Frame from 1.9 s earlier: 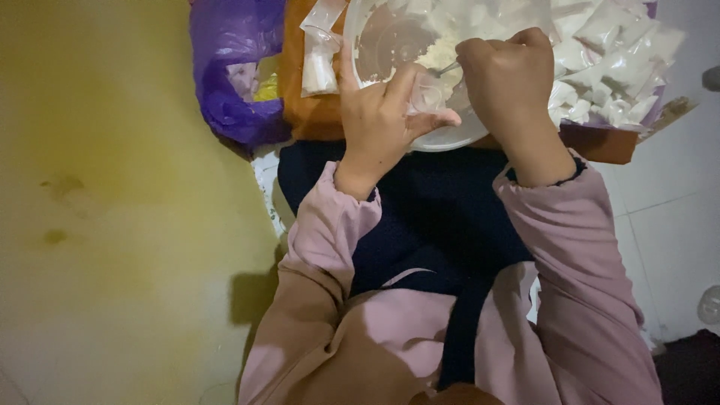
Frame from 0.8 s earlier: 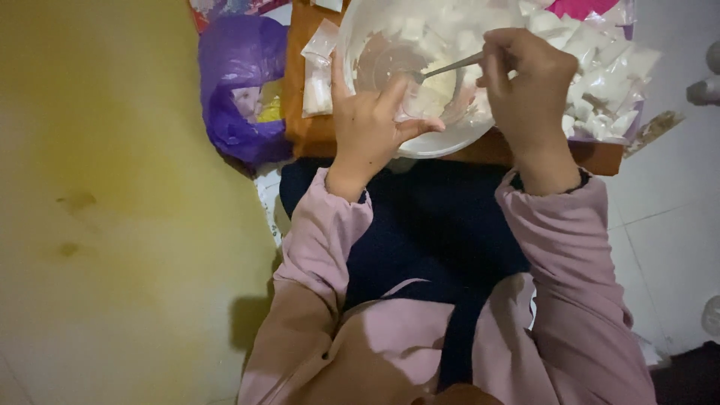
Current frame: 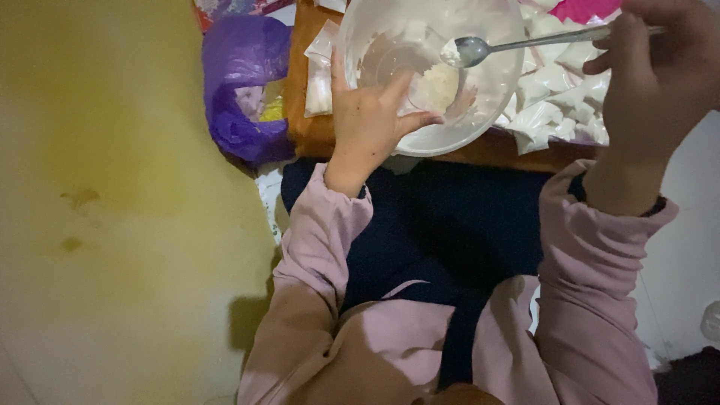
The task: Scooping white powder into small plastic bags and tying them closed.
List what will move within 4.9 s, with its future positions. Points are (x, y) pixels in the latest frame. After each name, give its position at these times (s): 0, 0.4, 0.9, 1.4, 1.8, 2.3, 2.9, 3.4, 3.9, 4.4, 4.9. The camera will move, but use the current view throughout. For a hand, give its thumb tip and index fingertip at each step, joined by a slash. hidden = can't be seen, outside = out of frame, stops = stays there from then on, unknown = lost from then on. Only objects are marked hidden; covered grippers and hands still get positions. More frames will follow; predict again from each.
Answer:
long metal spoon: (546, 40) (545, 56) (518, 81) (491, 99) (500, 58) (440, 67) (439, 79) (437, 87) (438, 87) (498, 54) (527, 55)
left hand: (445, 113)/(411, 74) (447, 114)/(414, 75) (443, 110)/(413, 77) (440, 103)/(407, 83) (443, 107)/(408, 80) (439, 107)/(404, 79) (441, 108)/(403, 81) (442, 110)/(402, 84) (442, 115)/(402, 84) (434, 115)/(402, 76) (437, 111)/(398, 88)
right hand: (628, 9)/(635, 7) (623, 24)/(634, 22) (547, 49)/(552, 58) (518, 86)/(525, 101) (534, 43)/(537, 42) (454, 60)/(453, 51) (455, 74)/(456, 69) (451, 72)/(454, 71) (453, 74)/(449, 74) (550, 27)/(546, 25) (601, 26)/(605, 19)

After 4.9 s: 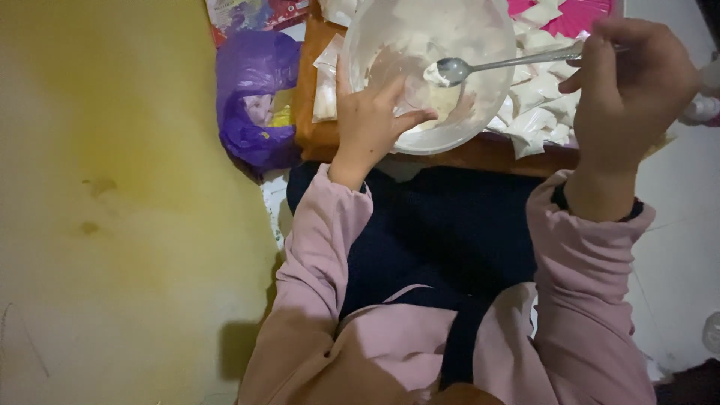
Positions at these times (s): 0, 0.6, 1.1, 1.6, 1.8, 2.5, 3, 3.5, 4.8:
translucent plastic bowl: (429, 66) (426, 69) (420, 82) (421, 73) (426, 87) (436, 193) (433, 209) stops
long metal spoon: (526, 60) (477, 109) (478, 85) (477, 80) (484, 93) (487, 209) (475, 221) (475, 207) (463, 221)
small clear plastic bag: (414, 93) (410, 96) (405, 98) (400, 96) (391, 111) (396, 224) (400, 229) (424, 213) (424, 217)
left hand: (440, 112)/(404, 91) (434, 109)/(410, 80) (433, 116)/(396, 103) (426, 106)/(397, 100) (424, 119)/(398, 90) (429, 244)/(399, 215) (421, 249)/(404, 227) (440, 226)/(424, 201) (445, 238)/(427, 206)
right hand: (595, 32)/(599, 26) (509, 101)/(499, 118) (503, 62)/(527, 38) (491, 58)/(500, 56) (499, 73)/(506, 74) (510, 196)/(513, 203) (493, 208)/(498, 214) (491, 200)/(495, 200) (470, 217)/(478, 220)

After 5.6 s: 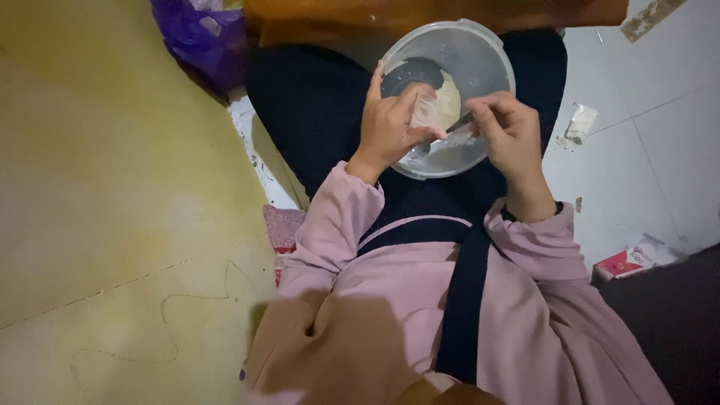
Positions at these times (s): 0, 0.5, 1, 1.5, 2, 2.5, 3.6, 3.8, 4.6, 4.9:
long metal spoon: (459, 124) (462, 111) (451, 104) hidden hidden hidden (544, 77) (544, 77) (560, 79) (562, 80)
right hand: (473, 107)/(467, 108) (485, 92)/(478, 101) (459, 93)/(462, 92) (439, 118)/(438, 109) (436, 138)/(438, 126) (450, 117)/(443, 113) (598, 58)/(596, 51) (596, 55)/(597, 48) (619, 60)/(618, 49) (620, 60)/(620, 51)

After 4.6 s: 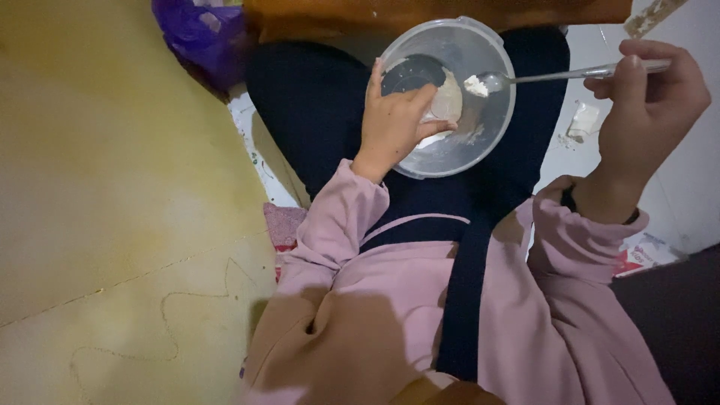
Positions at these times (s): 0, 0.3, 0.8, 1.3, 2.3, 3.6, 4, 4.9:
long metal spoon: (568, 74) (570, 75) (564, 76) (528, 83) (473, 108) (568, 73) (514, 75) (474, 86)
left hand: (456, 124)/(434, 91) (455, 121)/(432, 91) (455, 120)/(432, 92) (454, 120)/(434, 93) (455, 121)/(433, 95) (450, 106)/(431, 85) (451, 107)/(432, 85) (458, 113)/(439, 82)
right hand: (629, 55)/(628, 44) (630, 55)/(630, 45) (620, 48)/(619, 39) (569, 59)/(573, 51) (489, 104)/(491, 96) (629, 69)/(629, 66) (540, 67)/(541, 63) (447, 111)/(444, 105)

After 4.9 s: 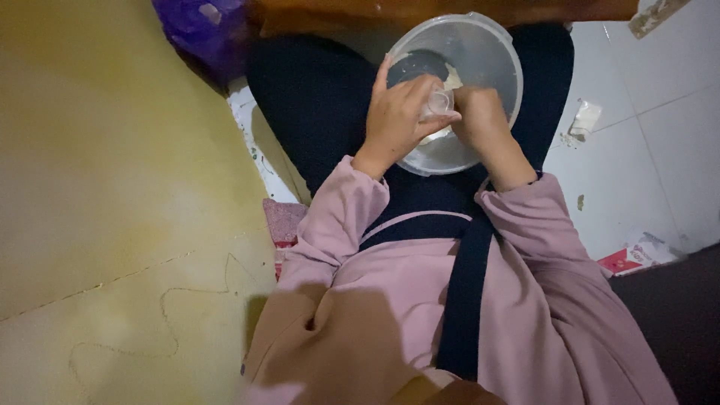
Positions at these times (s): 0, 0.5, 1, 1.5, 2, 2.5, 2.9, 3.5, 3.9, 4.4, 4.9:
translucent plastic bowl: (452, 94) (452, 95) (447, 81) stops
long metal spoon: (477, 89) (458, 94) (542, 57) (559, 51) (561, 48) (551, 47) (553, 47) (531, 61) (494, 81) (541, 62) (455, 92)
small clear plastic bag: (438, 102) (435, 102) (431, 73) (435, 75) (436, 77) (438, 75) (438, 74) (437, 74) (436, 69) (433, 68) (431, 65)
left hand: (460, 116)/(442, 85) (457, 118)/(436, 87) (453, 88)/(434, 68) (452, 90)/(435, 67) (451, 91)/(434, 72) (454, 90)/(434, 69) (454, 89)/(434, 66) (451, 86)/(436, 68) (450, 81)/(430, 76) (452, 78)/(432, 69) (450, 74)/(431, 47)
right hand: (449, 115)/(446, 109) (459, 97)/(456, 86) (593, 40)/(590, 36) (625, 30)/(623, 26) (622, 30)/(624, 25) (602, 33)/(599, 27) (610, 32)/(607, 26) (573, 43)/(575, 41) (508, 82)/(510, 88) (589, 57)/(594, 60) (471, 81)/(469, 77)

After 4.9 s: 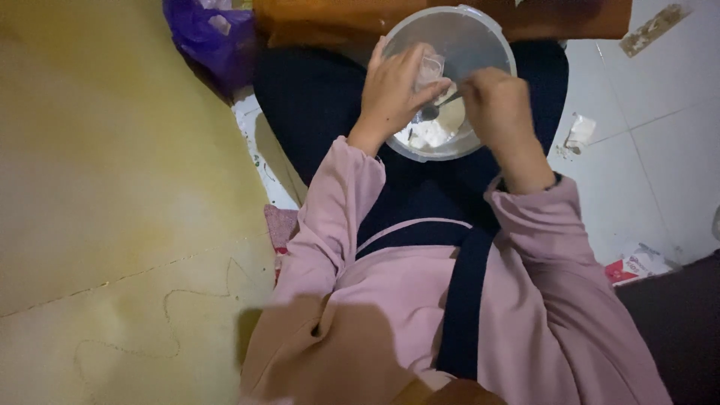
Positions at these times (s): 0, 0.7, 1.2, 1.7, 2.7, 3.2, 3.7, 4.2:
long metal spoon: (452, 98) (436, 115) (432, 120) (438, 104) (531, 63) (533, 61) (551, 53) (511, 72)
left hand: (447, 81)/(429, 54) (454, 84)/(432, 67) stops
right hand: (468, 87)/(465, 83) (445, 103)/(452, 103) (443, 112)/(441, 109) (455, 90)/(456, 83) (569, 42)/(567, 38) (580, 40)/(575, 37) (619, 26)/(614, 21) (541, 60)/(539, 63)

